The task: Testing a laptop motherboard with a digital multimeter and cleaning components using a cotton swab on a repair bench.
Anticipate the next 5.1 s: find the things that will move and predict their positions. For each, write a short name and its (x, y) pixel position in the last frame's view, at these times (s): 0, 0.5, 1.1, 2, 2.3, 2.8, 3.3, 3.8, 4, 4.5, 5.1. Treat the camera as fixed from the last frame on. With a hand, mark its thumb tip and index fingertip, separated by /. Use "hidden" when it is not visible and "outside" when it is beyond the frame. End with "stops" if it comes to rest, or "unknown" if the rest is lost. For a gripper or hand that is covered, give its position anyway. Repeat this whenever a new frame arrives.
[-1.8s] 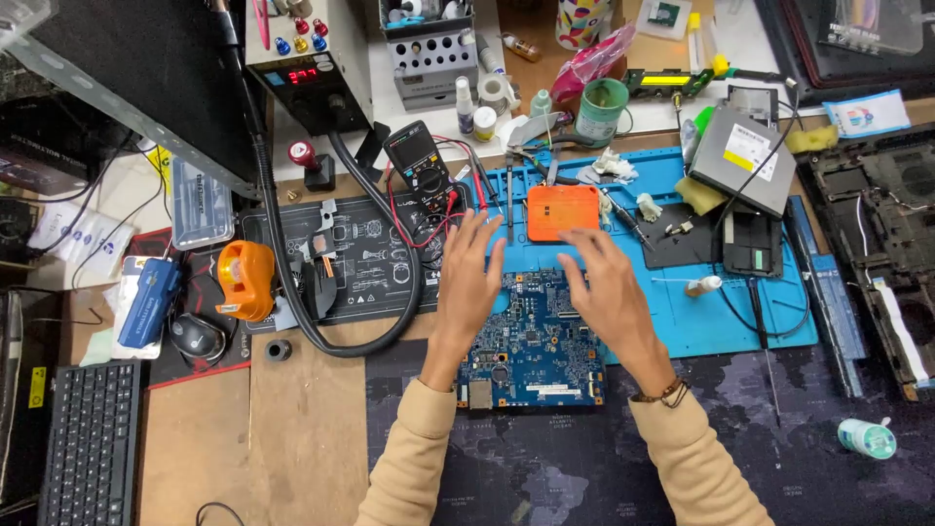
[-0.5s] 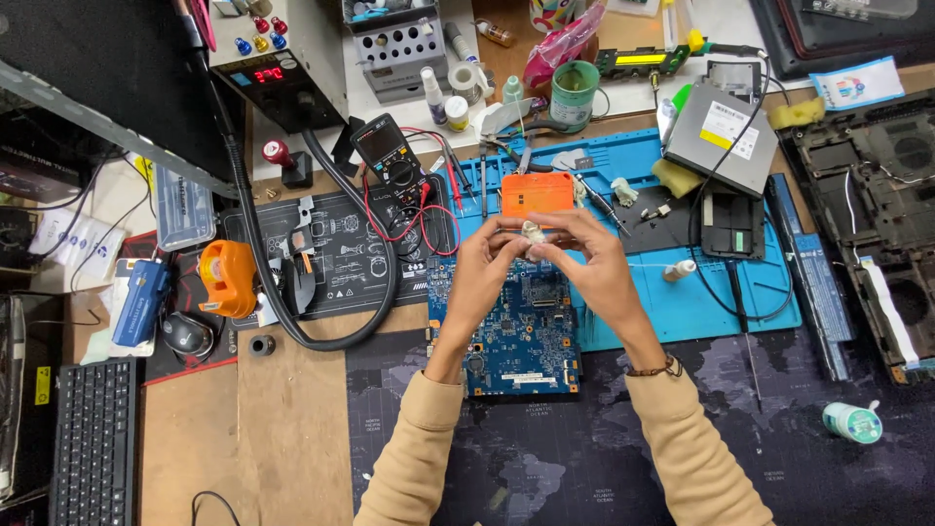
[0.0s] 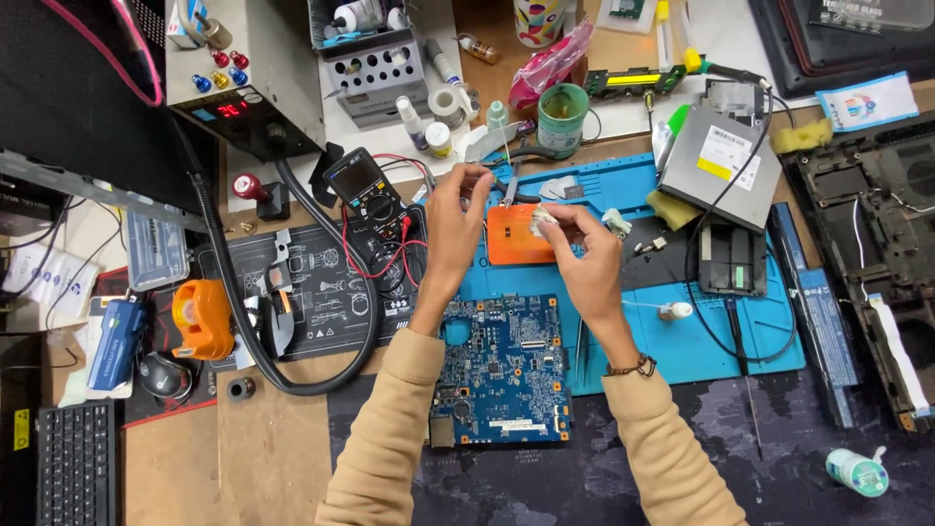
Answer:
crumpled white cotton wad: (542, 221) (555, 203) (561, 210) (506, 348) (508, 348) (514, 352) (514, 351) (508, 352) (515, 338) (542, 314) (500, 309)
small green needle-tip bottle: (497, 117) (497, 115) (471, 117) (461, 358) (459, 360) (464, 353) (461, 352) (467, 352) (474, 328) (474, 269) (476, 272)
left hand: (492, 174)/(493, 173) (506, 115)/(483, 101) (484, 128)/(463, 104) (470, 373)/(473, 330) (467, 376)/(464, 339) (470, 370)/(467, 336) (461, 367)/(461, 338) (479, 366)/(473, 334) (489, 339)/(481, 307) (484, 274)/(473, 252) (478, 288)/(464, 253)
right hand: (545, 218)/(540, 206) (553, 208)/(553, 193) (563, 215)/(564, 198) (513, 343)/(506, 328) (515, 347)/(511, 330) (518, 350)/(513, 333) (519, 350)/(513, 333) (514, 348)/(506, 331) (524, 337)/(517, 315) (549, 317)/(543, 299) (518, 320)/(507, 320)

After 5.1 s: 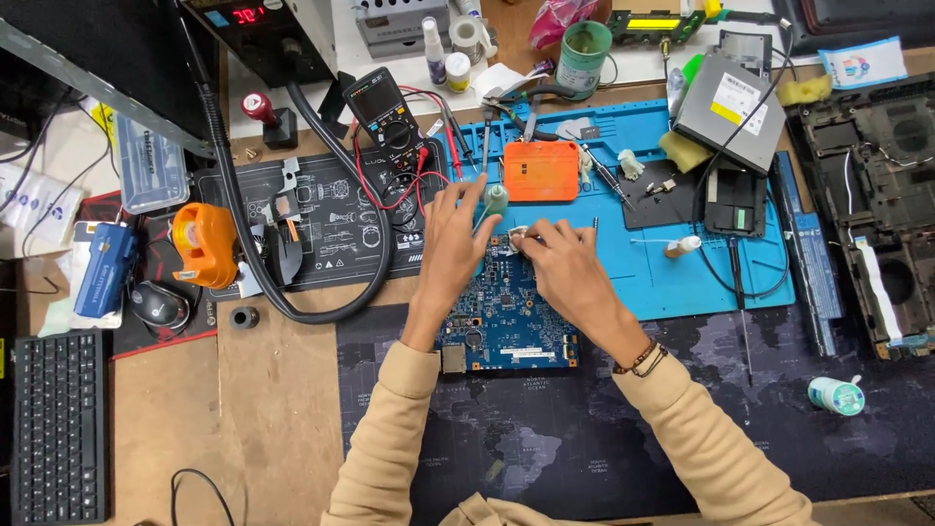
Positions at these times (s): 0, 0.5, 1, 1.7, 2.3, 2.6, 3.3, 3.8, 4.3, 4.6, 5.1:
crumpled white cotton wad: (519, 237) (519, 236) (520, 237) (524, 233) (512, 228) (528, 227) (538, 225) (509, 232) (500, 237) (520, 233) (505, 231)
left hand: (497, 216)/(486, 180) (412, 264)/(419, 237) (414, 263)/(418, 235) (419, 262)/(421, 234) (420, 262)/(420, 234) (419, 261)/(420, 233) (423, 260)/(427, 237) (431, 260)/(429, 237) stops
right hand: (534, 251)/(522, 252) (534, 248)/(516, 247) (529, 244)/(520, 244) (528, 241)/(523, 240) (513, 239)/(512, 239) (531, 234)/(529, 235) (541, 232)/(534, 229) (511, 243)/(506, 243) (504, 248)/(503, 247) (529, 233)/(527, 231) (509, 240)/(509, 239)

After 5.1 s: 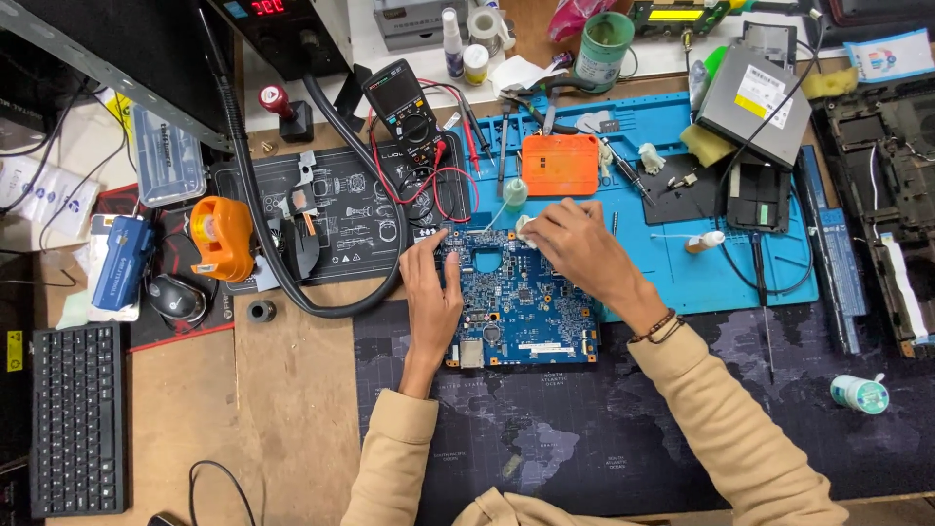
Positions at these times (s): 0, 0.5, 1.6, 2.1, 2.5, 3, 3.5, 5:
crumpled white cotton wad: (524, 226) (525, 226) (558, 231) (570, 234) (558, 235) (544, 230) (513, 238) (524, 230)
right hand: (529, 236)/(529, 235) (530, 232)/(528, 231) (565, 237)/(567, 236) (578, 232)/(566, 226) (566, 237)/(556, 235) (550, 229)/(545, 227) (519, 241)/(517, 241) (524, 230)/(522, 226)

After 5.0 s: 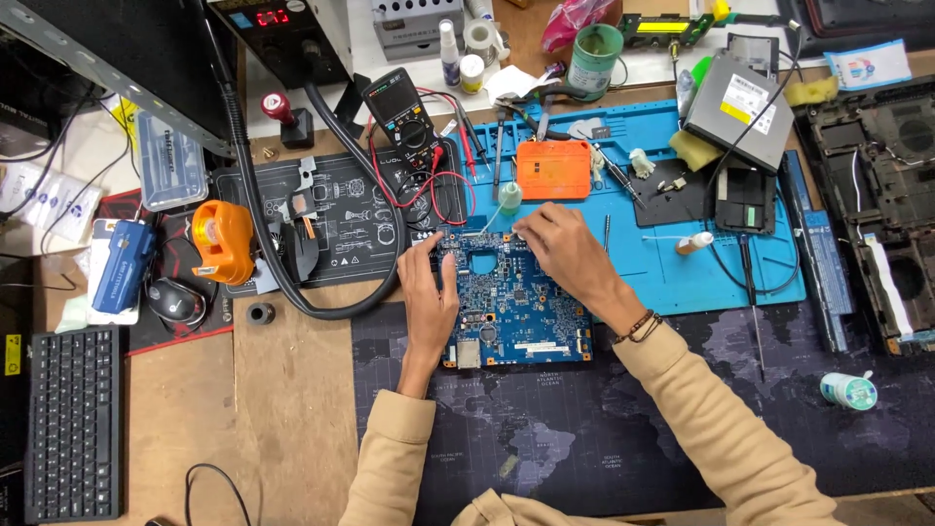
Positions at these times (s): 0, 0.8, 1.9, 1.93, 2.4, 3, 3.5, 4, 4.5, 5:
crumpled white cotton wad: (519, 231) (563, 232) (530, 238) (534, 234) (528, 236) (558, 235) (564, 226) (569, 217) stops
black multimeter probe: (475, 140) (475, 140) (475, 140) (475, 140) (475, 140) (475, 140) (475, 140) (475, 140) (466, 128) (460, 126)
left hand: (449, 256)/(443, 234) (449, 256)/(445, 236) (450, 257)/(444, 235) (450, 257)/(444, 235) (451, 257)/(444, 235) (450, 258)/(445, 236) (439, 252)/(439, 235) (401, 146)/(399, 138) (409, 133)/(408, 131) (407, 133)/(409, 132)
right hand: (519, 231)/(517, 227) (567, 230)/(565, 226) (534, 242)/(527, 239) (537, 238)/(530, 235) (530, 240)/(525, 240) (556, 237)/(550, 225) (537, 172)/(530, 171) (476, 141)/(492, 141) (458, 140)/(484, 141) (458, 141)/(478, 142)

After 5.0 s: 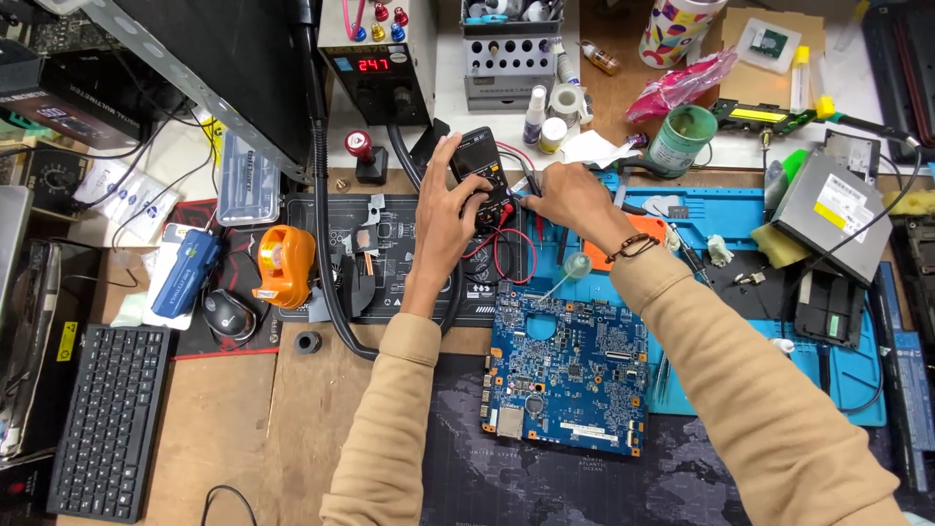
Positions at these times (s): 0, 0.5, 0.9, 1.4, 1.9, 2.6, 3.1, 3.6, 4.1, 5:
red multimeter probe: (536, 212) (538, 219) (537, 220) (539, 220) (538, 220) (544, 216) (497, 142) (445, 282) (533, 447) (571, 315)
black multimeter probe: (533, 184) (535, 186) (534, 187) (535, 187) (532, 185) (535, 179) (506, 138) (466, 256) (547, 435) (656, 331)
left hand: (487, 191)/(488, 190) (490, 186)/(491, 193) (487, 184)/(491, 197) (491, 179)/(494, 197) (494, 187)/(500, 168) (499, 171)/(475, 125) (391, 230)/(394, 199) (326, 276)/(343, 253) (545, 426)/(575, 415) (581, 320)/(586, 309)
right hand: (530, 201)/(550, 203) (528, 201)/(546, 200) (526, 203)/(544, 198) (527, 203)/(544, 198) (524, 202)/(542, 197) (528, 196)/(541, 198) (504, 157)/(526, 162) (492, 261)/(477, 256) (555, 415)/(544, 408) (657, 335)/(657, 330)

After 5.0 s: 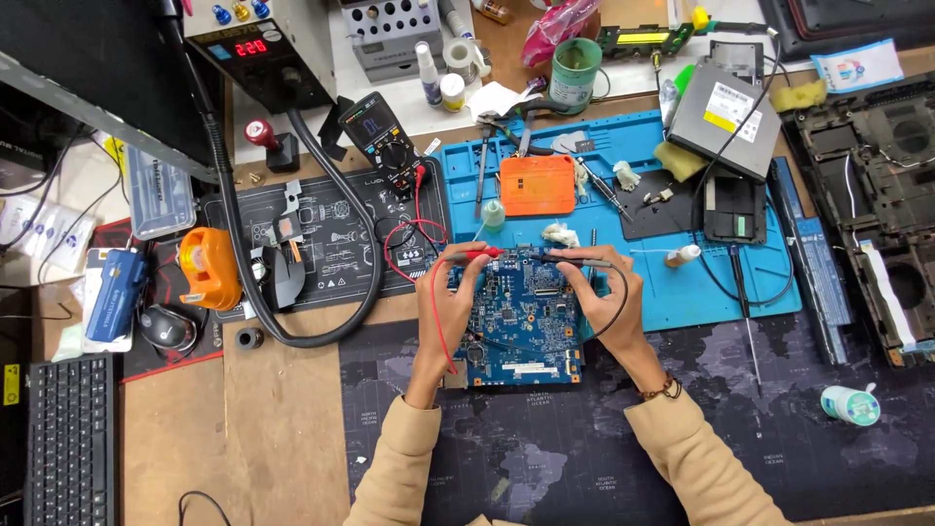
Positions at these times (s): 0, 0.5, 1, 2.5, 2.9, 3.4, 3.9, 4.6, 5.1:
red multimeter probe: (476, 254) (482, 253) (484, 253) (471, 288) (474, 289) (474, 291) (473, 291) (444, 293) (427, 306)
black multimeter probe: (570, 259) (557, 252) (555, 254) (552, 292) (549, 291) (550, 291) (549, 291) (544, 301) (528, 311)
left hand: (487, 258)/(491, 247) (490, 257)/(494, 247) (491, 260)/(496, 248) (478, 288)/(486, 285) (484, 291)/(489, 286) (484, 293)/(490, 289) (482, 293)/(489, 289) (448, 294)/(457, 288) (431, 309)/(438, 300)
right hand: (562, 258)/(560, 254) (555, 253)/(557, 247) (551, 255)/(551, 249) (546, 292)/(543, 289) (543, 293)/(541, 290) (543, 292)/(541, 288) (544, 291)/(542, 287) (542, 299)/(539, 297) (524, 312)/(523, 309)

